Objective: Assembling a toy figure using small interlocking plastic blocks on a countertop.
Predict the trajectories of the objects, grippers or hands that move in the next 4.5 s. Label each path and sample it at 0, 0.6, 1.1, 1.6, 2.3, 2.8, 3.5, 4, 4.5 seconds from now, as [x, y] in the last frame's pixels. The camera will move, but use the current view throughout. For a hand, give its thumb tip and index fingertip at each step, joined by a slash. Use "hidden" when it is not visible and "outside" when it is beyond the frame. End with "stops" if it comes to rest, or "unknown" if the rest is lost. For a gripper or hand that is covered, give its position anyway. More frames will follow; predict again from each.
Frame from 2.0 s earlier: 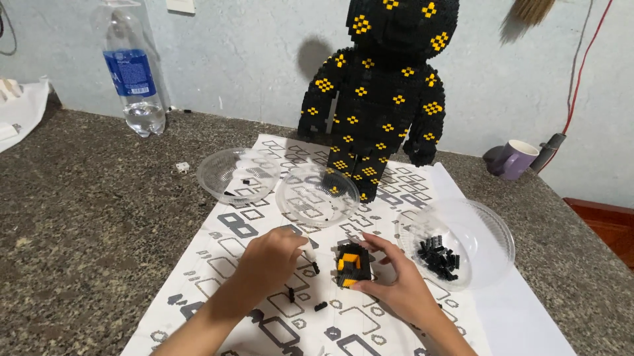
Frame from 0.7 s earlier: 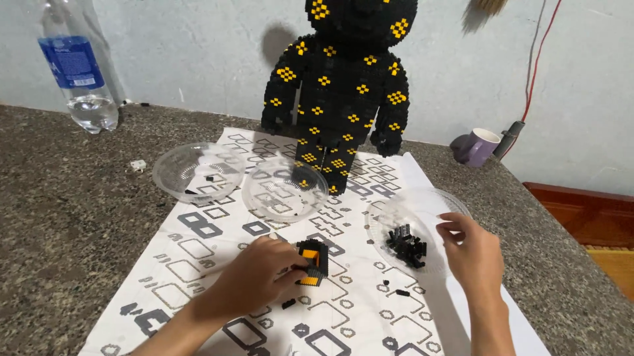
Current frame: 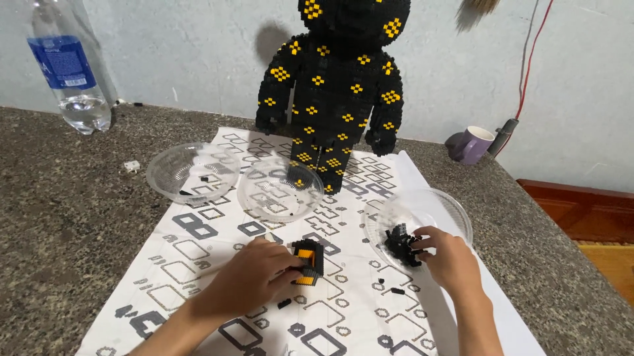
small black brick: hidden hidden hidden [388, 233] [325, 259] [319, 266] [295, 265] hidden hidden
left hand: [299, 277]/[301, 269] [299, 278]/[302, 270] [299, 277]/[302, 271] [299, 279]/[302, 269] [310, 272]/[324, 254] [310, 277]/[322, 267] [298, 275]/[297, 265] stops
right hand: [431, 256]/[414, 235] [424, 259]/[412, 236] [418, 254]/[409, 237] [393, 239]/[401, 209] [324, 275]/[329, 231] [322, 273]/[325, 233] [306, 286]/[306, 253] [306, 284]/[307, 248] [315, 275]/[321, 245]

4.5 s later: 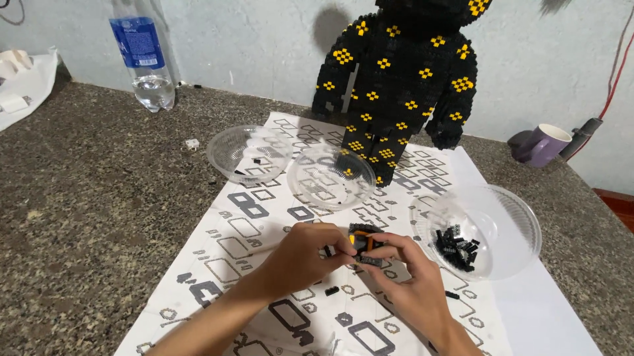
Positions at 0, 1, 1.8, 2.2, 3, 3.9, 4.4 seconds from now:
black and yellow block assembly: [367, 245] [360, 255] [372, 245] [373, 245] [369, 249] [363, 260] [364, 258]
left hand: [351, 257]/[350, 257] [351, 266]/[355, 254] [362, 260]/[365, 252] stops

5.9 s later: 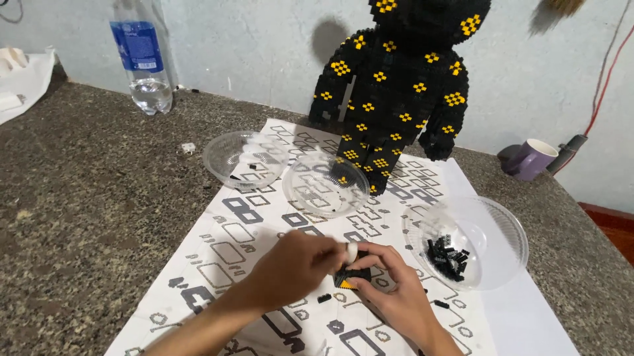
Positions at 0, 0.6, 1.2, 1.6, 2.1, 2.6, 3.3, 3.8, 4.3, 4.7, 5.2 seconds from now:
black and yellow block assembly: [352, 274] [351, 266] [361, 263] [365, 265] [365, 266] [363, 266] [363, 266] [362, 265] [360, 260] [360, 260] [363, 255]
small white mallet with wooden handle: [347, 254] [313, 234] [259, 259] stops
left hand: [343, 255]/[338, 273] [317, 232]/[316, 231] [339, 256]/[349, 251] [345, 261]/[349, 260] [344, 261]/[347, 259] [342, 260]/[343, 260] [342, 260]/[343, 261] [341, 260]/[344, 261] [340, 261]/[340, 263] [340, 260]/[340, 262] [335, 263]/[338, 265]
right hand: [351, 279]/[353, 250] [355, 284]/[368, 235] [366, 269]/[368, 233] [366, 272]/[369, 236] [365, 270]/[368, 236] [363, 273]/[367, 237] [364, 270]/[367, 237] [365, 270]/[368, 237] [359, 275]/[370, 235] [359, 275]/[370, 234] [356, 280]/[375, 227]

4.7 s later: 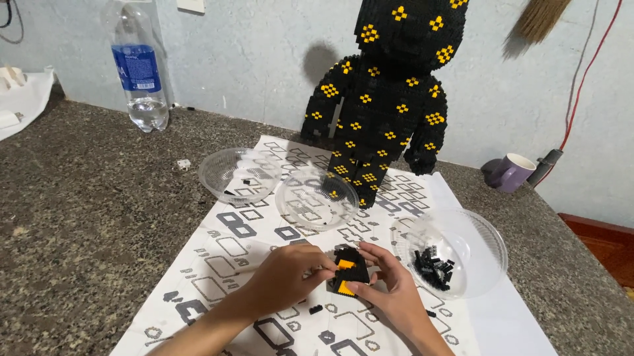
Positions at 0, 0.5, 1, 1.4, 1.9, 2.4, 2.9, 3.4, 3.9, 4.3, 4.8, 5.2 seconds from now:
left hand: [330, 271]/[330, 273] [326, 274]/[328, 276] [328, 274]/[330, 276] [336, 279]/[341, 280] [334, 262]/[338, 257] [341, 287]/[342, 249] [349, 304]/[363, 260] [338, 294]/[337, 239] [340, 305]/[344, 247] [336, 308]/[342, 244] [323, 291]/[341, 255] [320, 276]/[337, 264]
right hand: [348, 285]/[359, 246] [346, 290]/[364, 238] [348, 287]/[370, 237] [353, 292]/[368, 238] [355, 290]/[363, 240] [357, 279]/[358, 245] [358, 280]/[357, 248] [347, 290]/[358, 246] [354, 281]/[354, 252] [352, 287]/[353, 252] [355, 285]/[359, 245] [429, 251]/[427, 241]

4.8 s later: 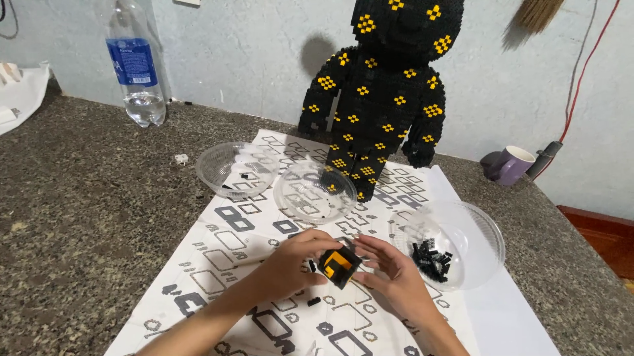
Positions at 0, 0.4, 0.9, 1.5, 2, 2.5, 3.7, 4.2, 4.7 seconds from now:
black and yellow block assembly: [339, 266] [343, 265] [341, 264] [345, 267] [345, 267] [346, 263] [358, 265] stops
small black brick: hidden hidden hidden [416, 237] [350, 256] [323, 244] [330, 246] [344, 257] hidden
left hand: [322, 283]/[340, 248] [319, 269]/[336, 256] [321, 278]/[337, 251] [325, 252]/[335, 239] [356, 267]/[357, 258] [317, 238]/[329, 234] [333, 255]/[338, 243] [339, 260]/[347, 259] [340, 264]/[346, 260]
right hand: [354, 277]/[357, 238] [428, 244]/[425, 233] [422, 258]/[415, 239] [421, 245]/[416, 231] [353, 266]/[359, 250] [339, 288]/[346, 237] [346, 274]/[356, 245] [354, 267]/[357, 244] [347, 280]/[358, 247]

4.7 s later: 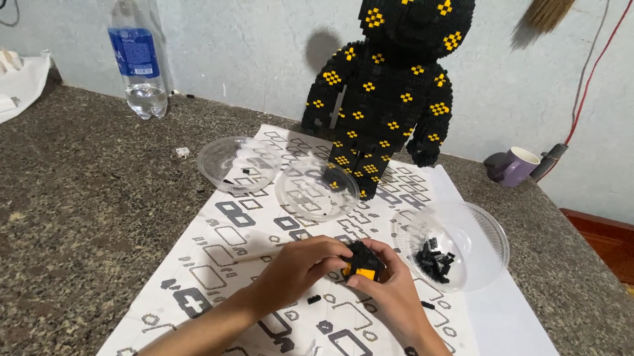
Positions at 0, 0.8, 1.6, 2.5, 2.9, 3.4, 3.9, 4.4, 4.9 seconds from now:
small black brick: hidden hidden [338, 244] [350, 257] stops
left hand: [342, 262]/[348, 258] [341, 261]/[344, 257] [337, 246]/[337, 241] [349, 265]/[350, 254] [349, 265]/[349, 248] [348, 264]/[347, 249] [347, 263]/[346, 248] stops
right hand: [347, 278]/[359, 245] [348, 276]/[359, 244] [346, 280]/[362, 242] [339, 287]/[367, 253] [338, 291]/[362, 255] stops

